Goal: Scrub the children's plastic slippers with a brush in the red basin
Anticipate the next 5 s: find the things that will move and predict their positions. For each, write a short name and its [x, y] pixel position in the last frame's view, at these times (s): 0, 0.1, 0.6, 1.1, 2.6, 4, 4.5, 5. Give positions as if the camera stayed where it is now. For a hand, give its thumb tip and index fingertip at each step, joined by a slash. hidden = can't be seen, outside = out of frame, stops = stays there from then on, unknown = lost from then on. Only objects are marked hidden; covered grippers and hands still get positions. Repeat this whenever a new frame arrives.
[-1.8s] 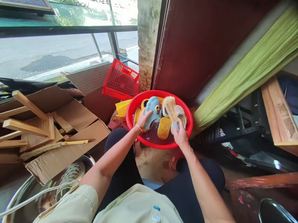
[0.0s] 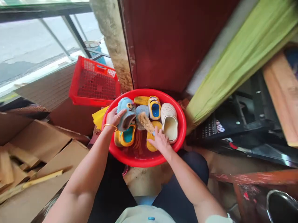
scrub brush with blue handle: [147, 124] [145, 123] [154, 119] [167, 110] [158, 110] [153, 110] [147, 113] [143, 113]
light blue child's clog: hidden [124, 114] [115, 117] stops
yellow slide with teal insole: [153, 138] [153, 138] [153, 138] [153, 131] [142, 114] [128, 113] [133, 120] [131, 128]
right hand: [148, 139]/[156, 126] [146, 140]/[155, 125] [156, 132]/[158, 126] [165, 123]/[165, 120] [160, 125]/[159, 117] [158, 125]/[156, 116] [156, 131]/[152, 121] [153, 130]/[150, 122]

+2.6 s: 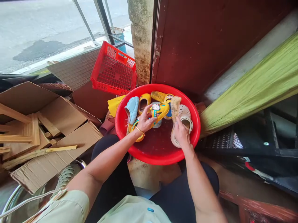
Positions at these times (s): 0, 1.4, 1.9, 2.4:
scrub brush with blue handle: [176, 110] [172, 110] [164, 113] [159, 110]
yellow slide with teal insole: [158, 111] [145, 108] [148, 116] [145, 123]
left hand: [159, 118]/[154, 105] [157, 117]/[149, 100] [142, 103]/[149, 101] [144, 107]/[149, 104]
right hand: [174, 126]/[174, 118] [172, 127]/[171, 117] [169, 132]/[167, 121] [166, 130]/[163, 121]

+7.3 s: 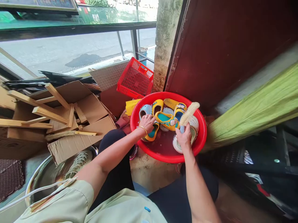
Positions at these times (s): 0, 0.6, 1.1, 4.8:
scrub brush with blue handle: [188, 115] [162, 112] [200, 110] [197, 118]
yellow slide with teal insole: [167, 120] [167, 120] [184, 114] hidden
yellow slide with teal insole: [152, 131] [152, 128] [157, 117] hidden
left hand: [152, 127]/[156, 121] [153, 121]/[155, 120] [158, 113]/[159, 112] unknown
right hand: [176, 127]/[182, 122] [167, 126]/[167, 116] [185, 121]/[188, 119] [183, 130]/[186, 130]

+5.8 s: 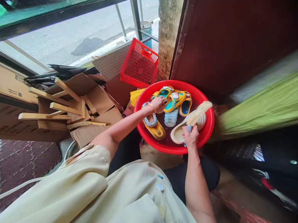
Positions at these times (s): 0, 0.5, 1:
scrub brush with blue handle: [197, 115] [161, 120] [166, 124]
light blue child's clog: [149, 116] [149, 110] [151, 108]
left hand: [166, 105]/[166, 104] [156, 121]/[154, 110] [152, 120]/[154, 114]
right hand: [185, 127]/[188, 125] [160, 136]/[162, 131] [162, 135]/[163, 132]

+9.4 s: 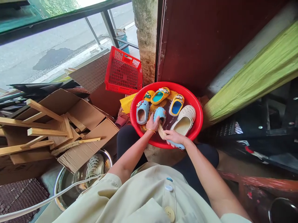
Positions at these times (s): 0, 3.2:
scrub brush with blue handle: [164, 134] [173, 138]
right hand: [163, 139]/[161, 139] [178, 148]/[172, 139]

